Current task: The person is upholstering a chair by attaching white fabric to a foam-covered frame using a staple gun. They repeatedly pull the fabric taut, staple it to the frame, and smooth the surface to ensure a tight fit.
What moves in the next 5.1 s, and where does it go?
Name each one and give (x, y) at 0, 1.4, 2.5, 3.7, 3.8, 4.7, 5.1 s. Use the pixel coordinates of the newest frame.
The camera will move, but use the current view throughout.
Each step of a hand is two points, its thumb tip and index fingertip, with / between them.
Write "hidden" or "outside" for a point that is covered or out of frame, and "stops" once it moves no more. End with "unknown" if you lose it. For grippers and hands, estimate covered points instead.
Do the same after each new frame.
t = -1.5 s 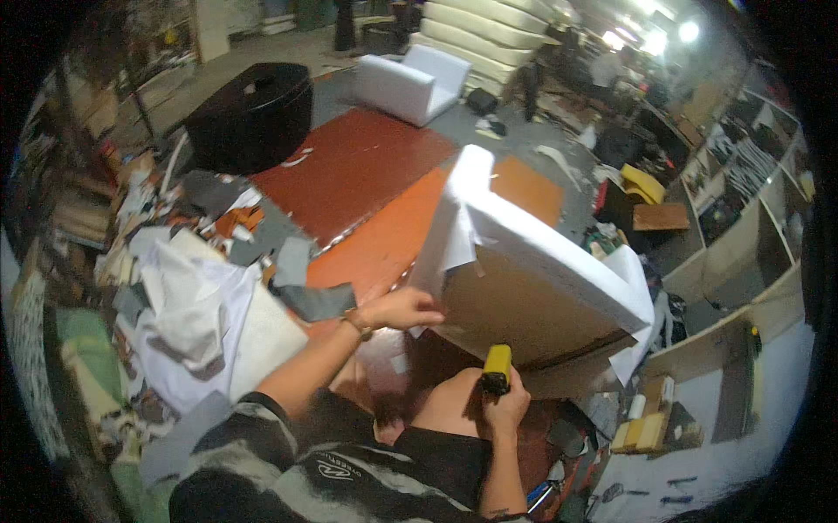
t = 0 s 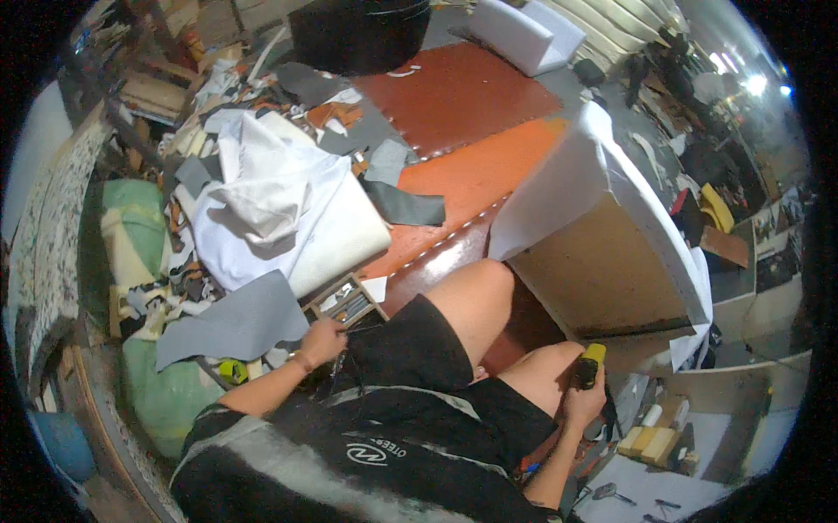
yellow pneumatic staple gun: (589, 366) (548, 310) (553, 306) (516, 316) (526, 304) (616, 269) (595, 239)
strip of staples: (355, 329) (496, 333) (590, 284) hidden hidden hidden hidden
left hand: (343, 338)/(343, 331) (534, 304)/(522, 322) (586, 283)/(586, 273) (550, 256)/(551, 254) (556, 255)/(555, 252) (597, 199)/(589, 198) (602, 199)/(593, 197)
right hand: (572, 377)/(600, 359) (575, 297)/(547, 294) (584, 301)/(553, 292) (543, 308)/(526, 306) (516, 317)/(501, 310) (593, 260)/(589, 268) (572, 236)/(585, 242)

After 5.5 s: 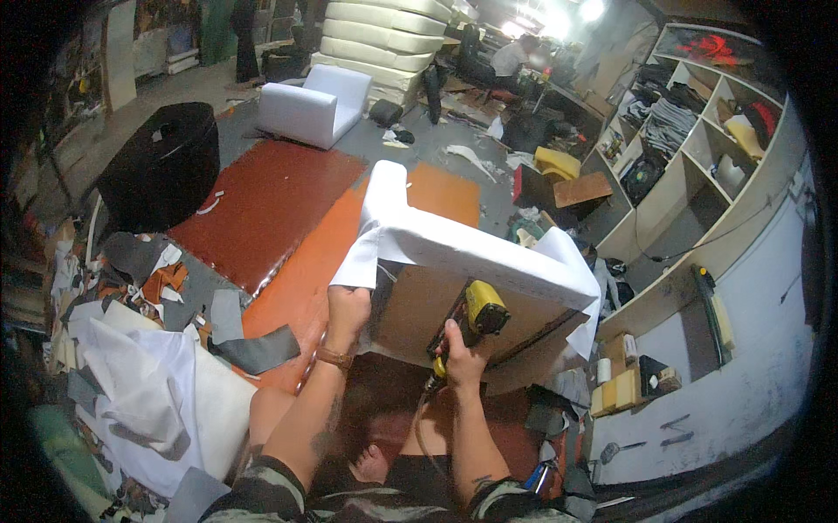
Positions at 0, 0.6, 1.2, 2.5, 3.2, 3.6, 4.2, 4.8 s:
yellow pneumatic staple gun: (477, 320) (451, 315) (400, 297) hidden hidden hidden hidden hidden
white upholstered chair frame: (469, 275) (468, 274) (468, 275) (470, 288) (472, 332) (480, 334) (472, 331) (468, 328)
left hand: (371, 272)/(366, 262) (390, 248)/(375, 241) (387, 257)/(380, 254) (349, 324)/(346, 321) (370, 404)/(353, 406) (376, 439)/(373, 436) (372, 397)/(397, 370) (405, 417)/(418, 368)
right hand: (448, 322)/(451, 323) (421, 329)/(432, 329) (386, 321)/(402, 298) (478, 465)/(486, 459) (396, 416)/(398, 402) (404, 412)/(387, 396) (415, 388)/(388, 402) (416, 403)/(391, 417)

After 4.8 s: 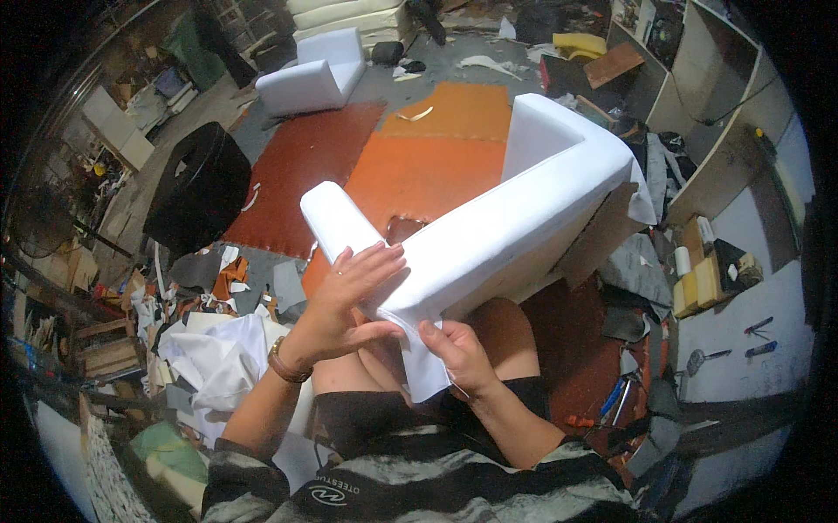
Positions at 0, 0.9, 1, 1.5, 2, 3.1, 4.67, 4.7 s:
white upholstered chair frame: (478, 229) (484, 227) (481, 231) (470, 251) (467, 245) (473, 233) (479, 242) (479, 240)
left hand: (403, 336)/(407, 282) (420, 301)/(436, 239) (415, 300)/(433, 246) (422, 285)/(430, 256) (428, 281)/(425, 259) (417, 330)/(418, 283) (407, 325)/(412, 268) (409, 323)/(412, 267)
right hand: (424, 320)/(406, 339) (432, 318)/(422, 339) (430, 321)/(422, 341) (402, 351)/(434, 319) (437, 324)/(438, 321) (432, 318)/(451, 322) (423, 324)/(424, 330) (423, 323)/(427, 330)

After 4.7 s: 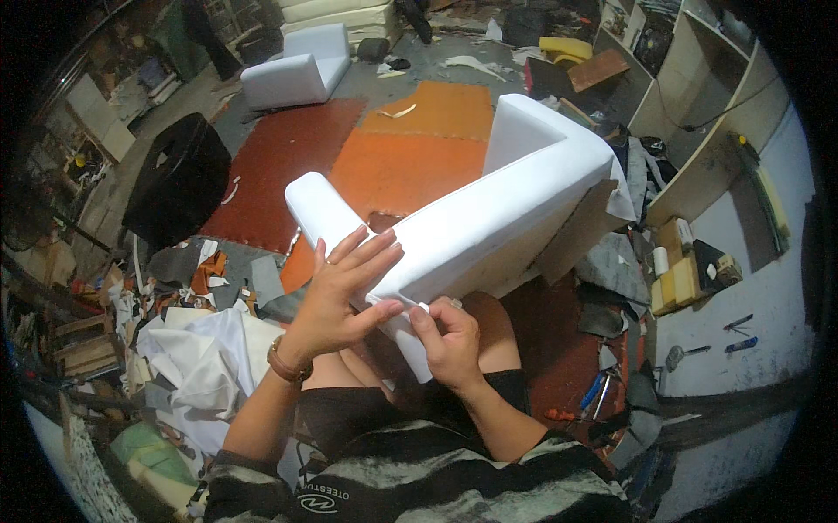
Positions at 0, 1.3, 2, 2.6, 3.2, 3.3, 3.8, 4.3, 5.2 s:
yellow pneumatic staple gun: hidden hidden (455, 359) (454, 345) (552, 371) (534, 394) (534, 394) hidden hidden
white upholstered chair frame: (465, 229) (453, 232) (445, 231) (441, 225) (444, 231) (444, 230) (462, 225) stops
left hand: (396, 310)/(398, 254) (422, 297)/(406, 246) (427, 292)/(408, 247) (430, 294)/(406, 247) (382, 308)/(403, 277) (377, 310)/(397, 276) (380, 311)/(392, 274) (387, 304)/(395, 269) (388, 301)/(396, 256)
right hand: (409, 311)/(412, 319) (507, 416)/(516, 417) (455, 363)/(466, 339) (456, 353)/(461, 331) (548, 376)/(555, 370) (532, 347)/(540, 335) (403, 322)/(430, 294) (420, 299)/(426, 283) (412, 305)/(417, 292)

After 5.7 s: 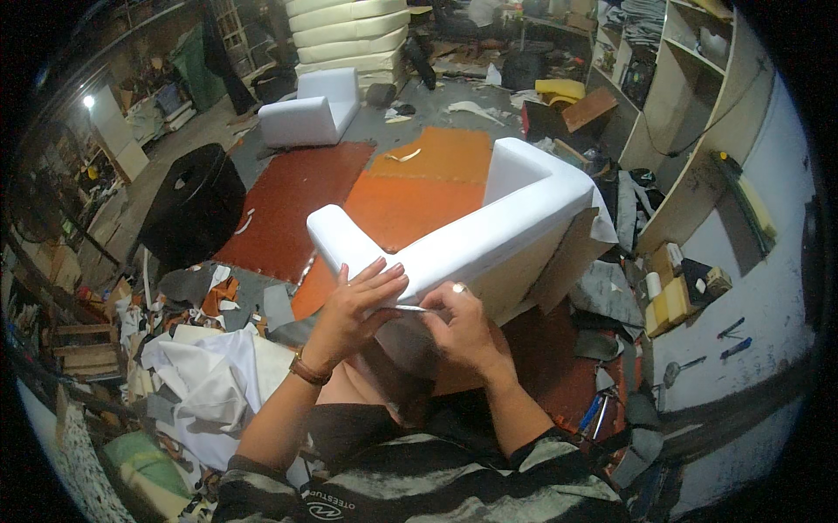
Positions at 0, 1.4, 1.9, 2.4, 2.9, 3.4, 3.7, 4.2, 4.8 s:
yellow pneumatic staple gun: hidden hidden hidden hidden hidden (552, 362) (494, 345) (484, 324) (485, 352)
left hand: (395, 317)/(406, 281) (414, 316)/(410, 293) (422, 322)/(414, 273) (429, 311)/(412, 271) (431, 305)/(410, 270) (438, 292)/(416, 256) (443, 289)/(416, 252) (446, 298)/(422, 254) (420, 308)/(419, 277)
right hand: (424, 311)/(427, 305) (429, 313)/(448, 311) (441, 318)/(461, 313) (448, 296)/(467, 297) (518, 439)/(534, 433) (537, 384)/(546, 376) (498, 356)/(495, 324) (495, 330)/(497, 312) (457, 379)/(461, 363)

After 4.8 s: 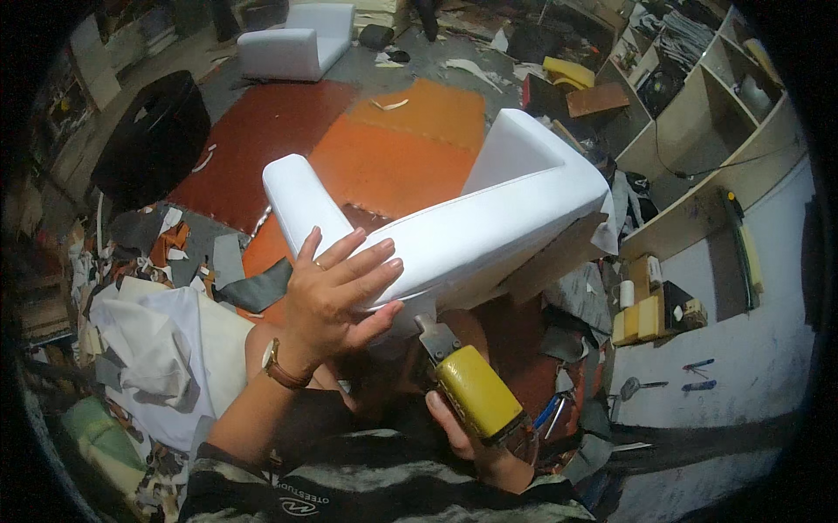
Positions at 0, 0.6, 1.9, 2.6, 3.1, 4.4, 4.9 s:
yellow pneumatic staple gun: (473, 388) (452, 378) (531, 379) hidden hidden hidden hidden
white upholstered chair frame: (448, 235) (442, 234) (460, 243) (488, 319) (505, 355) (489, 245) (503, 212)
left hand: (392, 306)/(397, 269) (392, 310)/(401, 274) (344, 218)/(352, 204) (359, 261)/(357, 248) (418, 303)/(347, 203) (453, 296)/(475, 225) (472, 233)/(480, 159)
right hand: (427, 396)/(435, 379) (409, 377)/(414, 375) (521, 394)/(532, 381) (614, 227)/(636, 206) (623, 302)/(649, 289) (615, 280)/(599, 262) (592, 296)/(607, 270)

